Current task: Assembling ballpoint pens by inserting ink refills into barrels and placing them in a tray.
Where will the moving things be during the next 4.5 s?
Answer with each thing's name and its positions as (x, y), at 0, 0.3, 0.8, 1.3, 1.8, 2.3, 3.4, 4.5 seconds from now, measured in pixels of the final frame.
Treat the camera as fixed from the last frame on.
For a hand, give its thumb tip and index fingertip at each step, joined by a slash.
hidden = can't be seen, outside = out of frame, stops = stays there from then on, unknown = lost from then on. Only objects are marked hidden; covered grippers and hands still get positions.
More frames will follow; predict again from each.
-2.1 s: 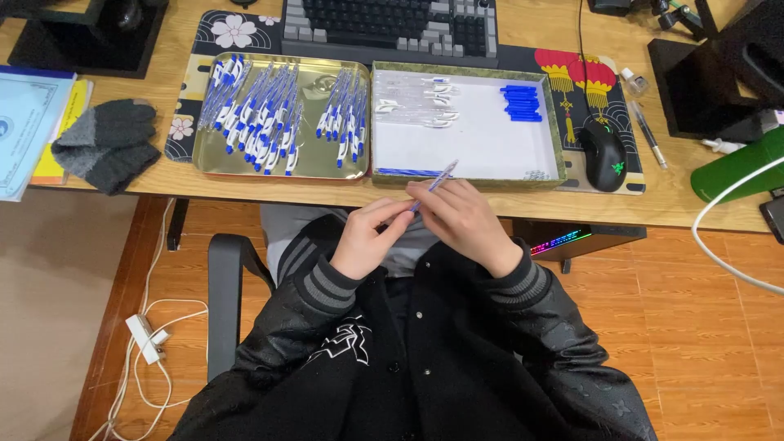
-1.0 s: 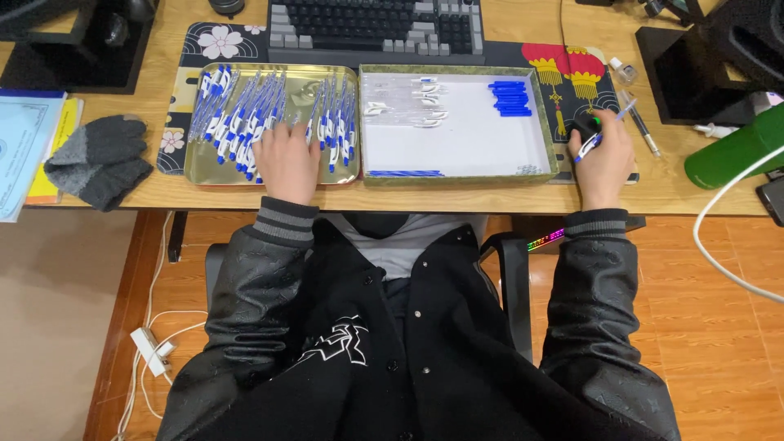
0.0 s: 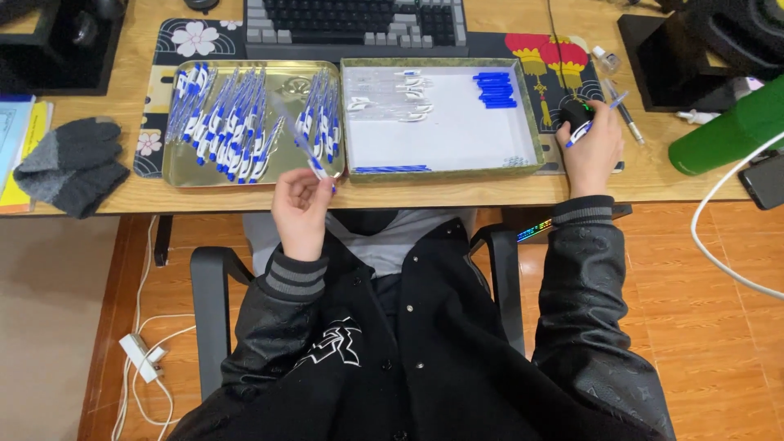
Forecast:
blue and white ballpoint pen: (595, 120) (602, 120) (598, 122) (591, 123) (592, 124) (624, 123) (443, 384) (410, 225)
clear pen barrel with white clip: (306, 149) (305, 147) (293, 157) (337, 154) (332, 161) (361, 162) (321, 180) (327, 195)
left hand: (328, 178)/(310, 170) (340, 185)/(318, 158) (336, 186)/(326, 162) (342, 190)/(336, 162) (353, 198)/(323, 156) (351, 196)/(355, 176) (337, 195)/(350, 184) (362, 205)/(359, 185)
right hand: (566, 126)/(588, 103) (572, 122)/(595, 103) (569, 127)/(591, 110) (567, 127)/(583, 105) (565, 126)/(584, 106) (612, 111)/(619, 101) outside/(409, 399) (367, 204)/(359, 201)

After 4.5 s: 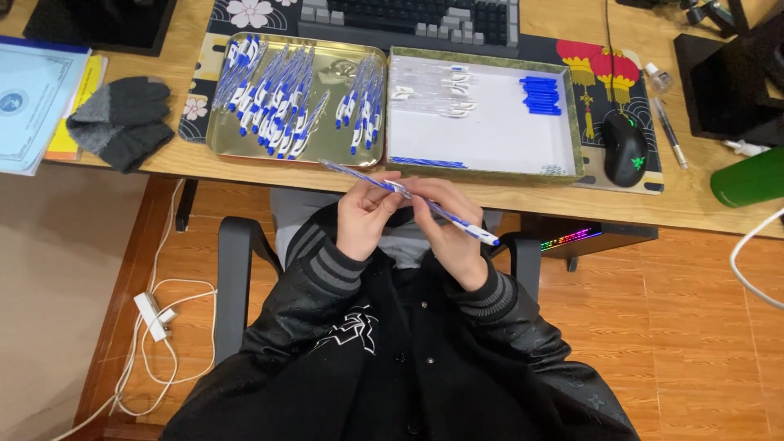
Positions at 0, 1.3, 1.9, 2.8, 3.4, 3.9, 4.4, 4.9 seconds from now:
blue and white ballpoint pen: (451, 218) (441, 214) (456, 215) (554, 128) (433, 192) (456, 150) (447, 159) (455, 145)
clear pen barrel with white clip: (368, 179) (361, 179) (342, 166) (326, 156) (344, 158) (314, 151) (359, 137) (396, 91)
blue ink refill: hidden hidden hidden (398, 175) (401, 174) (425, 146) hidden hidden
left hand: (399, 193)/(398, 173) (395, 191)/(396, 178) (362, 172)/(361, 158) (346, 164)/(343, 152) (368, 165)/(363, 151) (343, 156)/(339, 144) (384, 148)/(381, 133) (429, 115)/(424, 99)
right hand: (410, 192)/(403, 187) (421, 189)/(413, 202) (426, 190)/(420, 195) (553, 122)/(552, 124) (410, 180)/(412, 180) (431, 151)/(430, 140) (413, 160)/(410, 146) (426, 137)/(430, 119)

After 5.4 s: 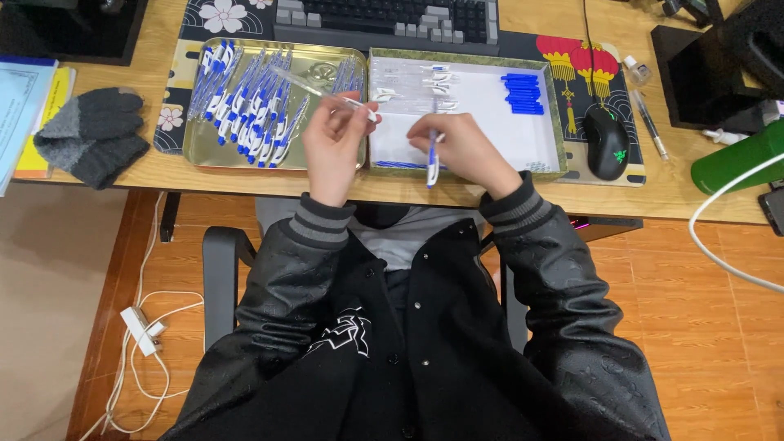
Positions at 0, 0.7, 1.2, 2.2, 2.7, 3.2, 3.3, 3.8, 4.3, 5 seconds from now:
blue and white ballpoint pen: (432, 143) (411, 140) (414, 135) (421, 125) (396, 145) (412, 138) (412, 143) (554, 156) (528, 147) (439, 142)
clear pen barrel with white clip: (325, 94) (315, 100) (322, 104) (313, 106) (311, 107) (309, 109) (311, 110) (312, 113) (306, 114) (339, 126)
left hand: (364, 109)/(358, 94) (353, 117)/(349, 101) (360, 124)/(357, 108) (351, 125)/(349, 110) (351, 126)/(349, 111) (348, 127)/(346, 112) (351, 129)/(348, 113) (352, 130)/(347, 115) (347, 131)/(343, 119) (369, 150)/(368, 130)
right hand: (410, 141)/(407, 133) (391, 141)/(391, 141) (395, 147)/(396, 139) (399, 137)/(403, 125) (385, 149)/(383, 143) (393, 140)/(395, 138) (391, 145)/(394, 142) (554, 158)/(544, 162) (528, 143)/(513, 148) (423, 135)/(409, 123)

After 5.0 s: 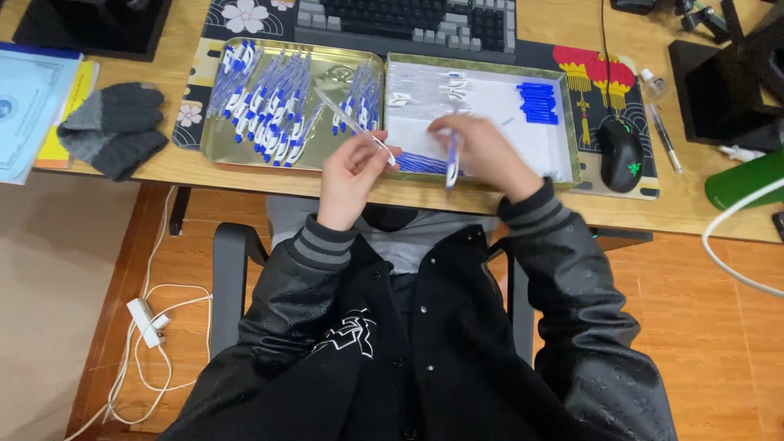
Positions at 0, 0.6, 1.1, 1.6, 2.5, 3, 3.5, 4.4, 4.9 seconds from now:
blue and white ballpoint pen: (453, 147) (529, 131) (563, 141) (538, 124) (458, 81) (454, 146) (445, 85) (466, 195) (481, 224)
clear pen barrel with white clip: (356, 127) (355, 124) (356, 125) (380, 142) (433, 54) (402, 131) hidden hidden hidden
clear pen barrel with white clip: hidden hidden hidden hidden hidden hidden hidden (437, 183) (387, 178)
left hand: (385, 152)/(384, 132) (388, 149)/(388, 136) (392, 149)/(391, 137) (407, 160)/(403, 152) (357, 129)/(365, 117) (418, 141)/(424, 134) (345, 122)/(347, 115) (428, 210)/(434, 183) (403, 191)/(401, 174)
right hand: (438, 139)/(425, 127) (535, 136)/(523, 136) (578, 147)/(562, 149) (517, 109)/(513, 120) (447, 72)/(433, 45) (413, 141)/(404, 123) (447, 74)/(439, 73) (430, 176)/(430, 167) (465, 190)/(426, 190)

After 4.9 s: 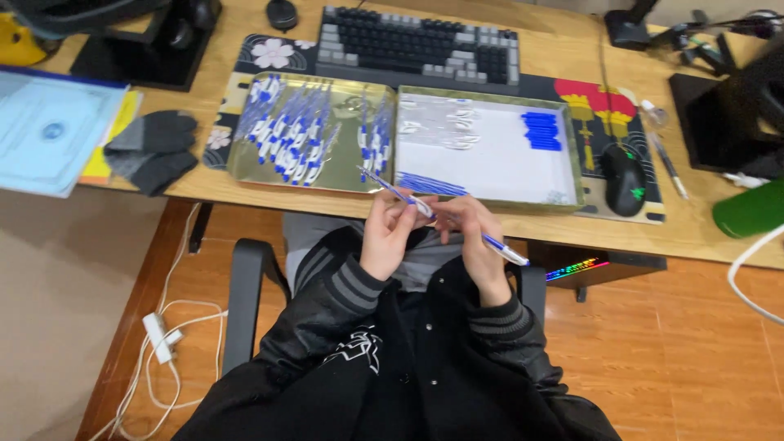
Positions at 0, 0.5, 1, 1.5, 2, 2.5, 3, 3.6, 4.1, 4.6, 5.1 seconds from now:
blue and white ballpoint pen: (485, 238) (462, 243) (461, 242) (458, 238) (477, 233) (582, 168) (554, 141) (437, 226) (482, 174) (448, 181) (448, 183)
clear pen barrel with white clip: (398, 194) (387, 201) (393, 204) (379, 197) (351, 182) (351, 180) (353, 179) (354, 183) (302, 175) (311, 175) (331, 167)
blue pen plunger: hidden hidden hidden hidden (440, 203) (551, 135) (543, 131) (547, 133) hidden hidden hidden
blue ink refill: hidden hidden hidden hidden (409, 197) (402, 195) (404, 195) (406, 199) (437, 147) (416, 166) hidden
left hand: (412, 207)/(411, 191) (415, 208)/(418, 190) (414, 208)/(419, 191) (412, 208)/(414, 194) (369, 188)/(370, 177) (367, 187)/(370, 176) (371, 188)/(374, 180) (376, 190)/(375, 178) (325, 177)/(323, 166) (334, 179)/(333, 168) (351, 173)/(351, 162)
right hand: (470, 205)/(434, 205) (428, 211)/(419, 207) (429, 210)/(420, 211) (430, 206)/(423, 227) (443, 209)/(446, 203) (547, 134)/(550, 123) (561, 129)/(544, 125) (413, 206)/(423, 205) (465, 162)/(470, 163) (426, 175)/(418, 166) (425, 177)/(417, 170)

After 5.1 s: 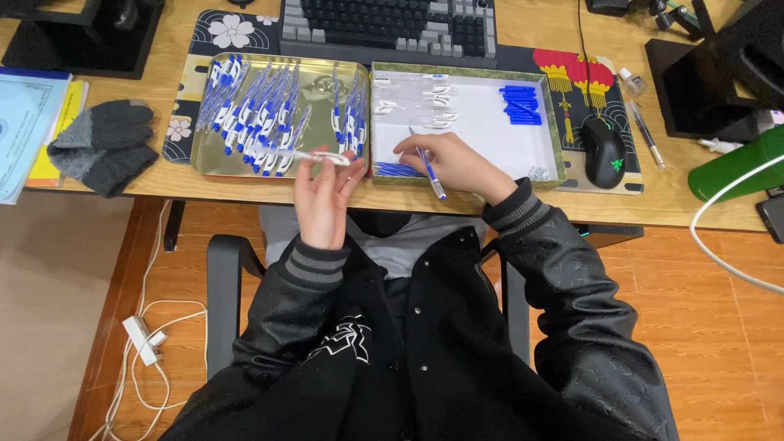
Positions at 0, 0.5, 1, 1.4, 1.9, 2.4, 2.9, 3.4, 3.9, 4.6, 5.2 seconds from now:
blue and white ballpoint pen: (428, 164) (425, 157) (422, 162) (534, 151) (547, 144) (491, 127) (446, 132) (431, 116) (440, 164) (428, 219) (433, 227)
clear pen barrel with white clip: (303, 154) (371, 103) (371, 101) (353, 107) (367, 114) (407, 129) (401, 112) (400, 108) stops
blue and white ballpoint pen: hidden hidden hidden hidden hidden hidden hidden hidden (308, 146) (345, 176) (342, 186)
left hand: (325, 160)/(324, 148) (395, 123)/(391, 107) (397, 119)/(392, 104) (372, 123)/(369, 110) (401, 137)/(403, 130) (412, 149)/(414, 123) (385, 121)/(372, 85) (321, 129)/(309, 121) (316, 136)/(313, 116) (377, 188)/(380, 172) (376, 189)/(379, 170)
right hand: (403, 160)/(395, 152) (399, 144)/(400, 141) (405, 139)/(402, 128) (519, 144)/(515, 142) (509, 126)/(499, 121) (459, 91)/(444, 84) (426, 111)/(423, 107) (420, 108)/(418, 109) (402, 140)/(391, 136) (395, 196)/(387, 186) (397, 199)/(391, 179)

